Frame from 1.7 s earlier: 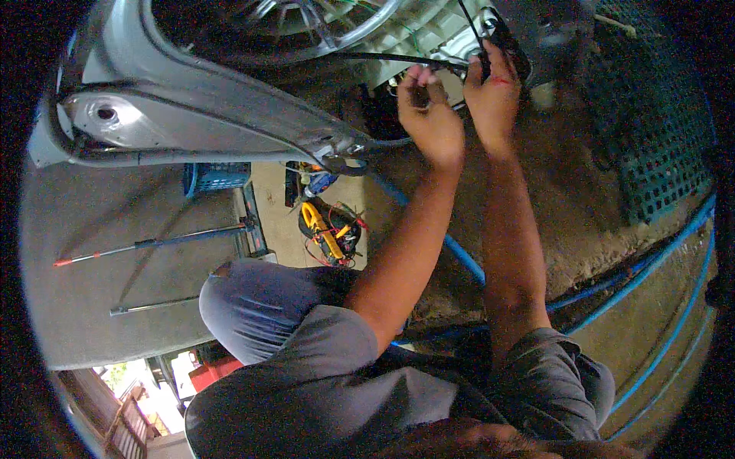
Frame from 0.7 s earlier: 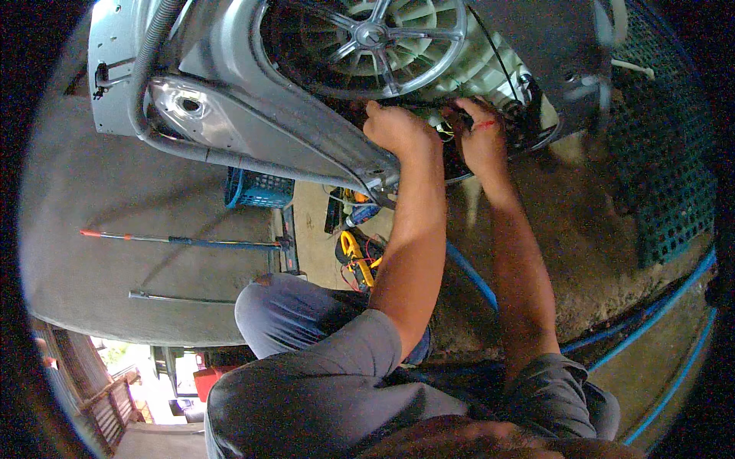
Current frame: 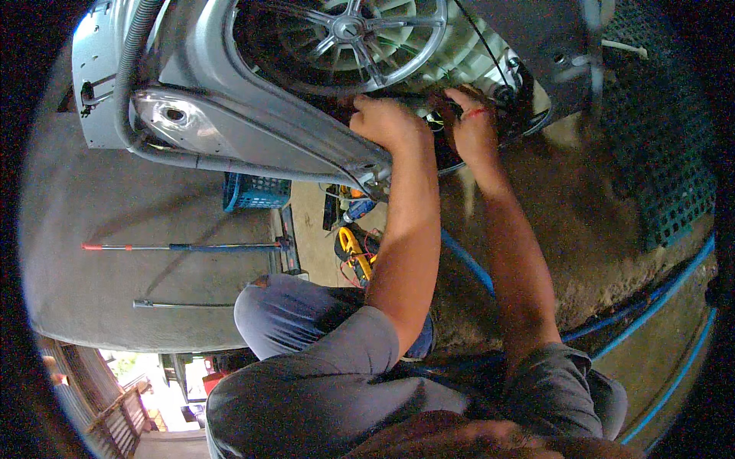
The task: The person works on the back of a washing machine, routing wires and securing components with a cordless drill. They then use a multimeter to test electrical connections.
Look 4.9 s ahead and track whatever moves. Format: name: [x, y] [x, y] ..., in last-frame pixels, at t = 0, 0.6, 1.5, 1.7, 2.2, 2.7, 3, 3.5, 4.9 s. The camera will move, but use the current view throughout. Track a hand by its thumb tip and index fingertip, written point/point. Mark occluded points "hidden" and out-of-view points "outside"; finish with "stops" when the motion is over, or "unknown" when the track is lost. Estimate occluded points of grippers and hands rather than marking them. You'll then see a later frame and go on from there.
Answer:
left hand: [357, 91]/[372, 87] [350, 93]/[366, 90] [355, 90]/[378, 92] [359, 90]/[381, 94] [361, 90]/[382, 94] [361, 89]/[382, 93] [360, 91]/[376, 88] [371, 94]/[377, 93] [402, 98]/[400, 94]

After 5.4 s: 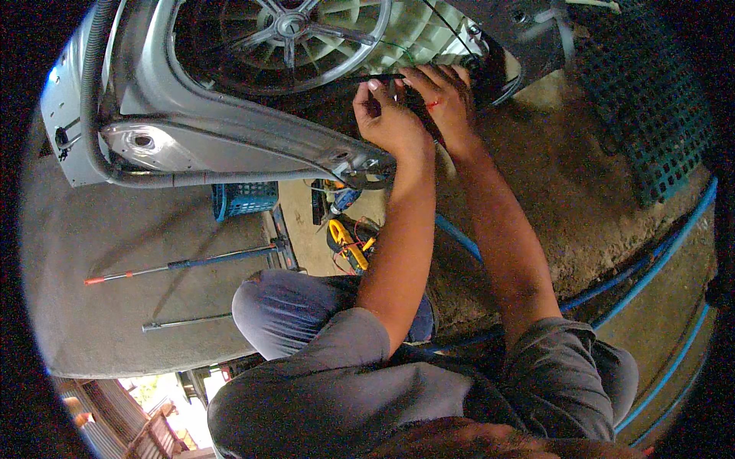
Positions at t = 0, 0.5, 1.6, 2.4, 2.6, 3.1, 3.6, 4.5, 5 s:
black drive belt: [377, 77] [378, 75] [380, 75] [378, 77] [378, 77] [383, 77] [382, 78] [406, 73] [406, 73]
left hand: [372, 83]/[371, 80] [371, 81]/[370, 77] [379, 82]/[379, 76] [307, 85]/[324, 78] [308, 84]/[322, 72] [314, 86]/[330, 72] [325, 88]/[337, 85] [451, 89]/[450, 79] [488, 108]/[487, 94]
right hand: [416, 88]/[404, 71] [424, 84]/[416, 67] [429, 84]/[419, 67] [437, 87]/[426, 69] [437, 85]/[427, 69] [437, 86]/[431, 70] [445, 87]/[431, 69] [508, 94]/[514, 86] [546, 89]/[564, 95]

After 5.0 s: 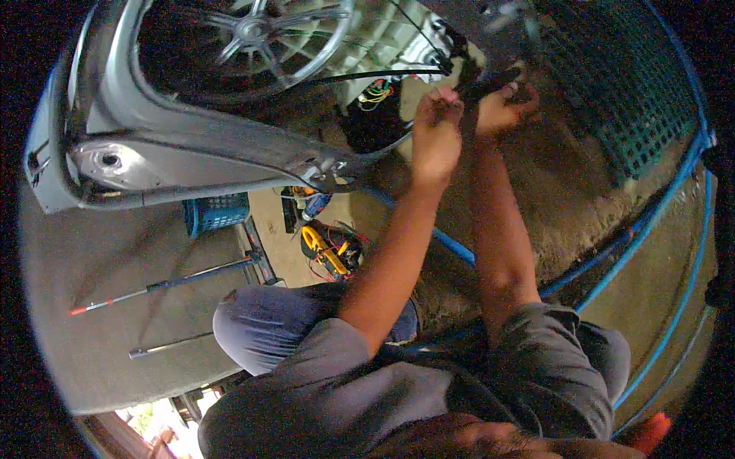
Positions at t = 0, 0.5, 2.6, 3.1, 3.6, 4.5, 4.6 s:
left hand: [455, 102]/[453, 88] [480, 215]/[496, 167] unknown
right hand: [512, 79]/[531, 84] [574, 49]/[591, 59] outside [131, 186]/[127, 149] [539, 320]/[559, 281] [510, 304]/[525, 286] [507, 308]/[522, 287]

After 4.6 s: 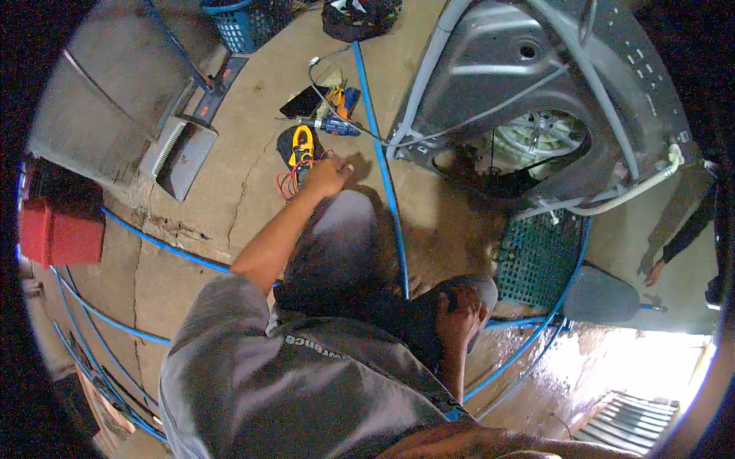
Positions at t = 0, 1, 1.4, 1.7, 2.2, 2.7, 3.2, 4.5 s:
blue cordless drill: [338, 125] [353, 143] [349, 159] [324, 169] [376, 325] [428, 352] [399, 313] [399, 313]
gray metal cover panel: [599, 296] [599, 296] [599, 296] [599, 296] [599, 296] [528, 224] [513, 221] [514, 176]
left hand: [352, 170]/[343, 168] [345, 155]/[337, 135] [342, 167]/[335, 147] [323, 179]/[300, 155] [383, 343]/[401, 304] [525, 233]/[523, 201] [496, 202]/[496, 194] [518, 146]/[517, 144]
right hand: [445, 296]/[456, 290] [432, 309]/[438, 302] [442, 303]/[449, 296] [449, 303]/[459, 297] [389, 354]/[410, 311] [441, 376]/[462, 364] [493, 348]/[511, 339] [502, 236]/[478, 223]

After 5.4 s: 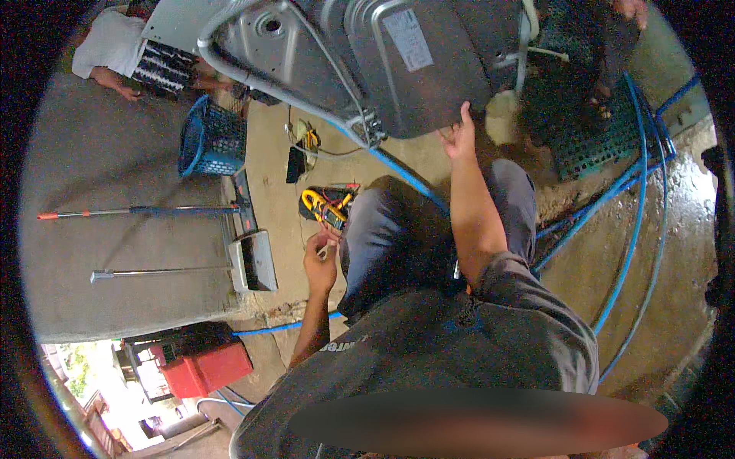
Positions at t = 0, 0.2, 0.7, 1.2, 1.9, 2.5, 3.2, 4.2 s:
blue cordless drill: [458, 271] [458, 271] [458, 271] [458, 271] [458, 271] [458, 271] [458, 271] [512, 288]
small silver screws: hidden hidden hidden hidden hidden hidden [607, 5] [582, 22]
left hand: [335, 242]/[326, 234] [325, 270]/[318, 264] [326, 283]/[321, 279] [327, 277]/[324, 274] [330, 271]/[330, 270] [328, 263]/[329, 261] [344, 215]/[345, 212] outside/[578, 5]
right hand: [466, 104]/[452, 107] [457, 97]/[448, 101] [452, 90]/[448, 90] [446, 92]/[452, 95] [456, 98]/[456, 105] [462, 105]/[455, 113] [478, 107]/[471, 112] [525, 307]/[537, 276]

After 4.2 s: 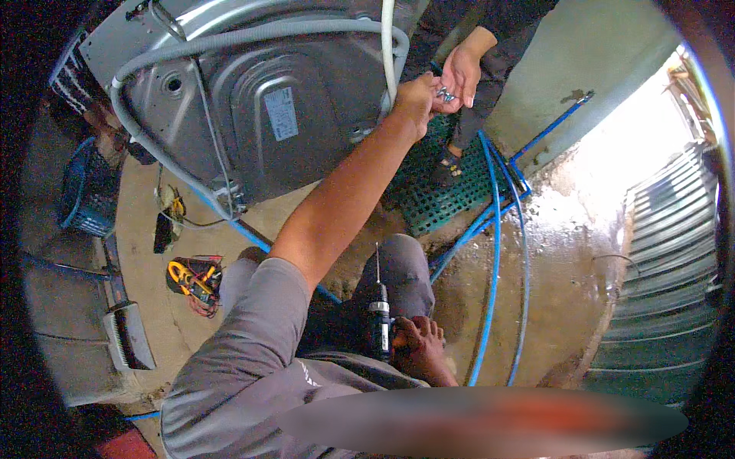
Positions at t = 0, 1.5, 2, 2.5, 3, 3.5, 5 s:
blue cordless drill: [380, 330] [397, 269] [374, 298] [287, 322] [303, 330] [310, 322] [307, 218]
small silver screws: [443, 94] [257, 248] [231, 242] [216, 249] [220, 246] [223, 230] [249, 129]
left hand: [431, 75]/[440, 83] [238, 241]/[247, 234] [205, 239]/[213, 232] [209, 232]/[220, 231] [211, 223]/[221, 226] [209, 212]/[219, 217] [232, 111]/[247, 104]
right hand: [400, 350]/[404, 320] [361, 316]/[375, 288] [345, 318]/[361, 294] [308, 328]/[306, 304] [316, 324]/[305, 303] [320, 323]/[306, 298] [299, 223]/[297, 195]

